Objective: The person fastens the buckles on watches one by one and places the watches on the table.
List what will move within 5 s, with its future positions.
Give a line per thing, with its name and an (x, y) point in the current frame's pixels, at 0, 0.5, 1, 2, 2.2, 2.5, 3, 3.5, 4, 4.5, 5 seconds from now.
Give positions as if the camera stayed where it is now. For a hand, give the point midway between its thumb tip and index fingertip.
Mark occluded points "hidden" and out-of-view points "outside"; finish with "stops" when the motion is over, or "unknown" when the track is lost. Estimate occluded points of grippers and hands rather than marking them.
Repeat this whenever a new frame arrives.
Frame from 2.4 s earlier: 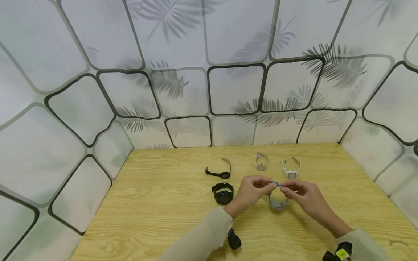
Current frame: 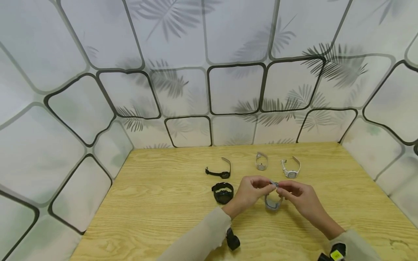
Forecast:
gray-blue wristwatch: (272, 204) (270, 202) (272, 203) (269, 202) (270, 201) (268, 202) (269, 201) (267, 200) (266, 188) stops
right hand: (276, 187) (274, 191) (273, 191) (272, 194) (272, 193) (270, 195) (272, 192) (272, 191) (273, 179) (273, 179) (280, 176)

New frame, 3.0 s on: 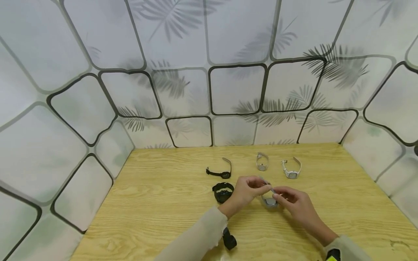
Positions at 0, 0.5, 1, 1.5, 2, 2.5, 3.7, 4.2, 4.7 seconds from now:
gray-blue wristwatch: (270, 201) (267, 200) (267, 188) (267, 189) (268, 189) (267, 190) (268, 190) (268, 188) (267, 187)
right hand: (273, 192) (272, 191) (273, 179) (274, 180) (280, 176) (282, 175) (277, 178) (278, 177) (276, 186)

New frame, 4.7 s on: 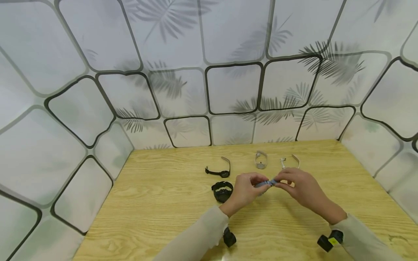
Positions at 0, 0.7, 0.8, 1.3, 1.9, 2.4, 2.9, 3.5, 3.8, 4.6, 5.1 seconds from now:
gray-blue wristwatch: (265, 185) (265, 185) (266, 185) (264, 186) (263, 190) (262, 189) (262, 190) (261, 194) (263, 196) (264, 193) (266, 193)
left hand: (270, 183) (268, 183) (268, 183) (268, 183) (267, 185) (267, 185) (268, 186) (266, 181) (266, 182) (263, 176) (265, 180)

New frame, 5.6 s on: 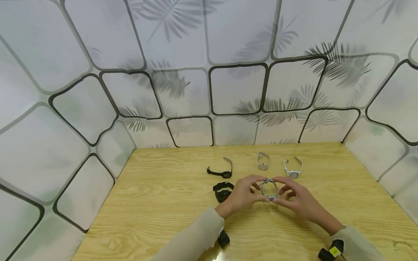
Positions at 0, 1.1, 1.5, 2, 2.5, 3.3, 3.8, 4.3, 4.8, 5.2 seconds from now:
left hand: (269, 188) (271, 194) (270, 195) (270, 196) (279, 178) (286, 166) (289, 167) stops
right hand: (272, 188) (273, 193) (272, 194) (272, 194) (286, 180) (300, 166) (296, 167) (296, 170) (299, 169) (300, 166)

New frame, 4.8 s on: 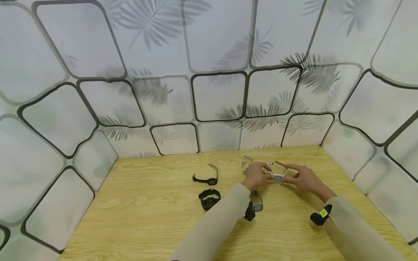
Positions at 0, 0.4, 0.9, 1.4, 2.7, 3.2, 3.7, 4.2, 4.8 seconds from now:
white wristwatch: (278, 175) (276, 175) (276, 175) (276, 176) (271, 185) (270, 186) (269, 189) stops
left hand: (273, 174) (272, 173) (273, 172) (271, 172) (263, 171) (262, 170) (260, 171) (260, 171) (263, 173)
right hand: (281, 173) (282, 170) (283, 169) (283, 169) (277, 175) (276, 176) (276, 171) (276, 174) (273, 178)

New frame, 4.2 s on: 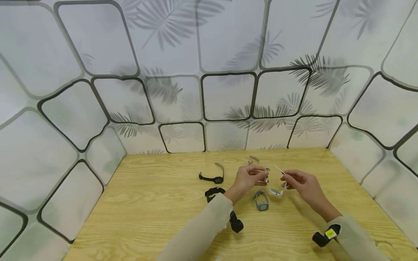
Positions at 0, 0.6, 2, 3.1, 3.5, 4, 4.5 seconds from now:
white wristwatch: (276, 190) (276, 190) (277, 193) (268, 178) stops
left hand: (267, 171) (270, 172) (272, 177) stops
right hand: (283, 175) (280, 179) (277, 182) (280, 172) (273, 173) (274, 173) (278, 173)

